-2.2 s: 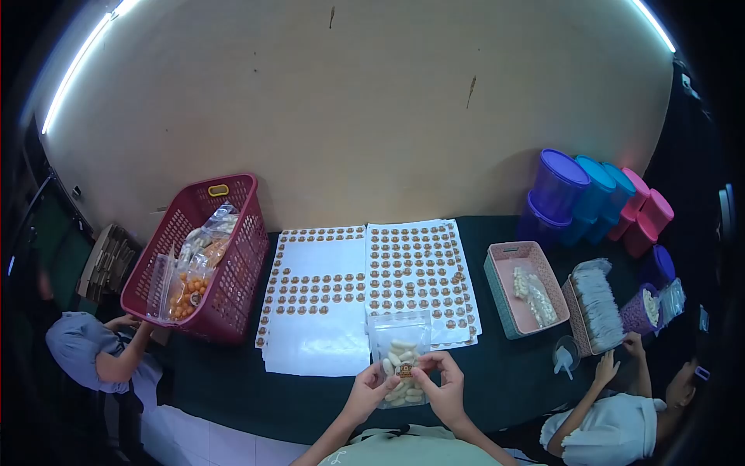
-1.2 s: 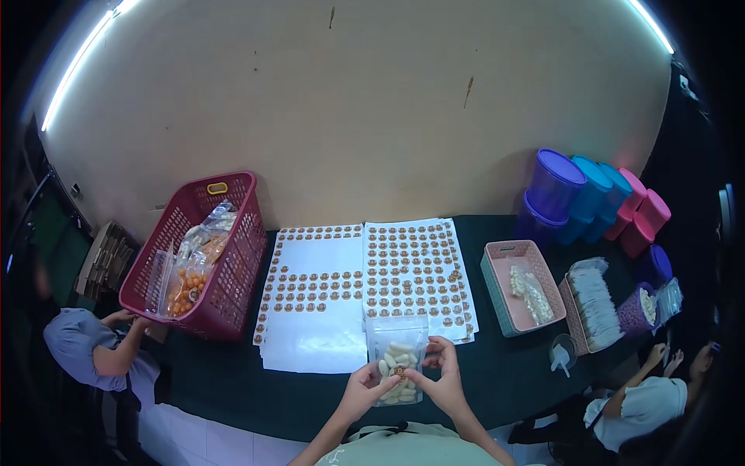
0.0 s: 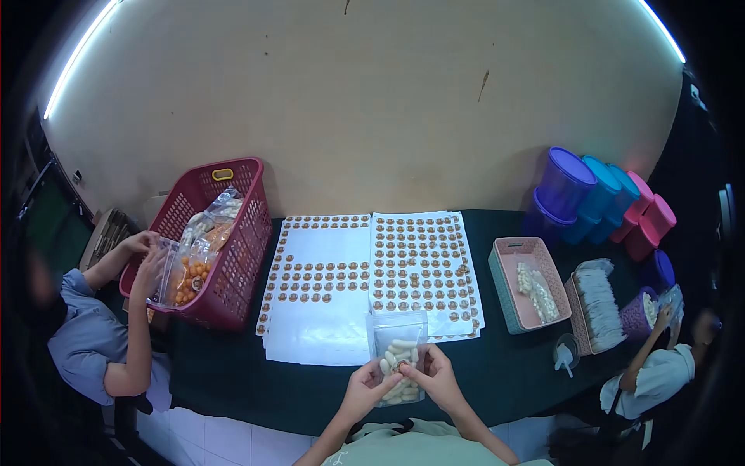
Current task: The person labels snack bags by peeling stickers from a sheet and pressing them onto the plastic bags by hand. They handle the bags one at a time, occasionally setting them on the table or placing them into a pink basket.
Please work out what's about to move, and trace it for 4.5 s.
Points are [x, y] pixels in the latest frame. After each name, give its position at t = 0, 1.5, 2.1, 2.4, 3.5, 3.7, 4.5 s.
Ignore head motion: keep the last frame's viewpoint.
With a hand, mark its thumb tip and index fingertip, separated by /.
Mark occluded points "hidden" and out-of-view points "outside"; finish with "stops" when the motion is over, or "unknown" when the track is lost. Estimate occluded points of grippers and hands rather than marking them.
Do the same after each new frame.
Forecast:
clear bag of white snacks: [398, 360] [353, 350] [362, 342] [365, 343] [369, 347] [368, 347] [390, 350]
round orange sticker: [402, 365] [439, 341] [429, 329] stops
round orange sticker: hidden hidden hidden hidden [452, 319] [452, 319] [395, 353]
left hand: [398, 378]/[397, 362] [348, 353]/[351, 347] [359, 346]/[360, 341] [365, 348]/[364, 342] [365, 349]/[367, 346] [364, 349]/[366, 346] [380, 356]/[385, 349]
right hand: [405, 366]/[411, 356] [438, 338]/[435, 337] [451, 323]/[455, 317] [455, 319]/[459, 315] [456, 318]/[458, 319] [456, 320]/[457, 321] [402, 356]/[406, 348]

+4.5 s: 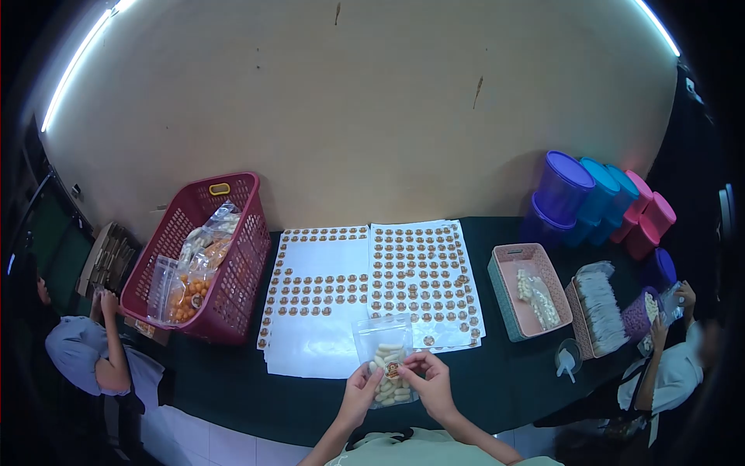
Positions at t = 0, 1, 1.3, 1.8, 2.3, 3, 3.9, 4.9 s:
left hand: [378, 371]/[384, 364] [387, 380]/[385, 370] [383, 379]/[382, 370] [388, 381]/[388, 370] [390, 378]/[392, 368] [392, 372]/[393, 363] [398, 380]/[394, 368] [389, 380]/[391, 370]

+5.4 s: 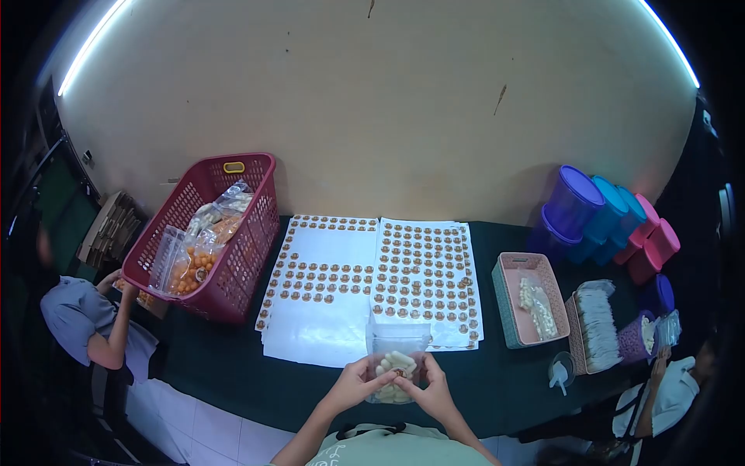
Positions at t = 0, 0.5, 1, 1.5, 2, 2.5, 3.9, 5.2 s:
clear bag of white snacks: [396, 366] [393, 366] [398, 368] [390, 366] [387, 368] [384, 375] [392, 373] [387, 369]
left hand: [389, 371]/[393, 359] [387, 374]/[386, 356] [394, 378]/[391, 355] [370, 349]/[378, 342] [382, 371]/[386, 367] [371, 378]/[373, 362] [387, 387]/[384, 364] [382, 328]/[393, 336]
right hand: [399, 377]/[408, 361] [403, 379]/[407, 364] [411, 370]/[413, 366] [397, 375]/[407, 361] [394, 375]/[402, 362] [383, 386]/[388, 383] [386, 385]/[390, 374] [398, 392]/[384, 378]

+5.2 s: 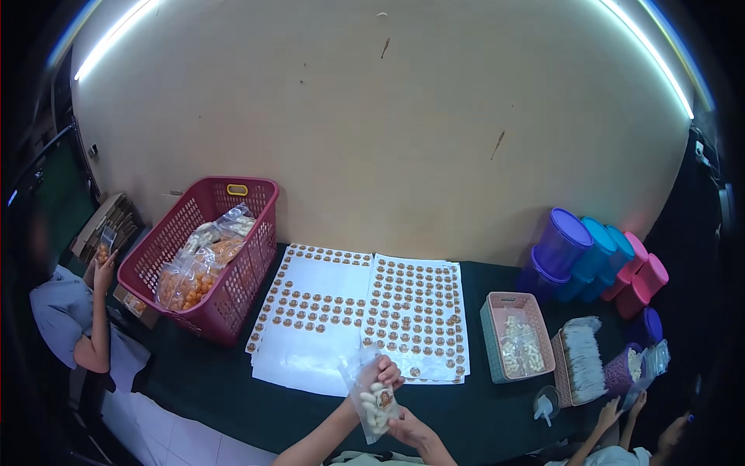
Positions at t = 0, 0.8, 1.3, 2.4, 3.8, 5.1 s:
clear bag of white snacks: [375, 398] [368, 384] [237, 220] stops
clear bag of white snacks: [520, 348] [520, 348] [520, 348] [528, 346] [346, 386] [349, 391]
round orange sticker: [385, 398] [373, 380] hidden hidden hidden hidden
left hand: [376, 358]/[386, 366] [365, 397]/[368, 402] [236, 250]/[245, 244] [358, 414]/[346, 396] [338, 393]/[341, 389] [340, 391]/[342, 387]
right hand: [388, 418]/[373, 406] [391, 418]/[387, 414] [419, 418]/[422, 409] [510, 363]/[523, 355] [449, 363]/[452, 361] [450, 363]/[454, 362]

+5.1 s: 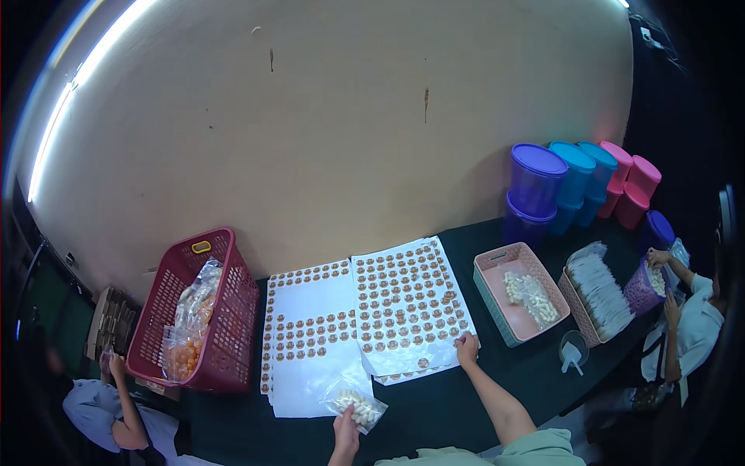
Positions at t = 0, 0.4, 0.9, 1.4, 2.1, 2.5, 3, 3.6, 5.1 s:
clear bag of white snacks: [354, 407] [360, 405] [379, 401] [378, 416] [370, 423] stops
round orange sticker: [460, 339] [456, 344] [430, 381] [391, 415] [387, 415] stops
left hand: [350, 408]/[351, 403] [356, 409]/[358, 404] [368, 399]/[378, 396] [376, 409]/[387, 406] [385, 421]/[386, 409] [379, 420]/[380, 407] [373, 416]/[378, 410] [383, 428]/[383, 411] [375, 415]/[381, 415]
right hand: [457, 343]/[460, 340] [460, 342]/[461, 340] [437, 377]/[436, 375] [397, 412]/[402, 395] [394, 410]/[413, 385] [395, 410]/[398, 397] [394, 414]/[394, 400] [396, 408]/[397, 393] [392, 419]/[391, 395]

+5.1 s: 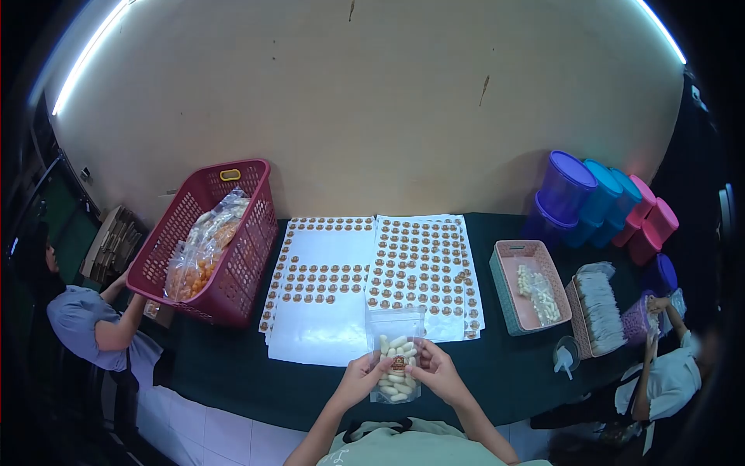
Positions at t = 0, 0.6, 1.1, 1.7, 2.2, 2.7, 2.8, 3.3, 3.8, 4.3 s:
clear bag of white snacks: [396, 359] [402, 360] [393, 362] [353, 365] [398, 358] [394, 366] [386, 368] [367, 357] [402, 344] [418, 341]
left hand: [389, 361]/[393, 364] [393, 365]/[396, 354] [382, 352]/[381, 350] [348, 339]/[346, 342] [410, 375]/[402, 357] [389, 356]/[394, 355] [379, 353]/[385, 353] [354, 327]/[358, 335] [405, 373]/[375, 332] [388, 368]/[393, 347]
right hand: [407, 367]/[409, 343] [412, 358]/[413, 348] [398, 359]/[406, 352] [386, 375]/[392, 374] [407, 367]/[409, 368] [400, 364]/[407, 358] [385, 368]/[392, 364] [376, 372]/[385, 371] [414, 356]/[408, 355] [448, 344]/[453, 325]

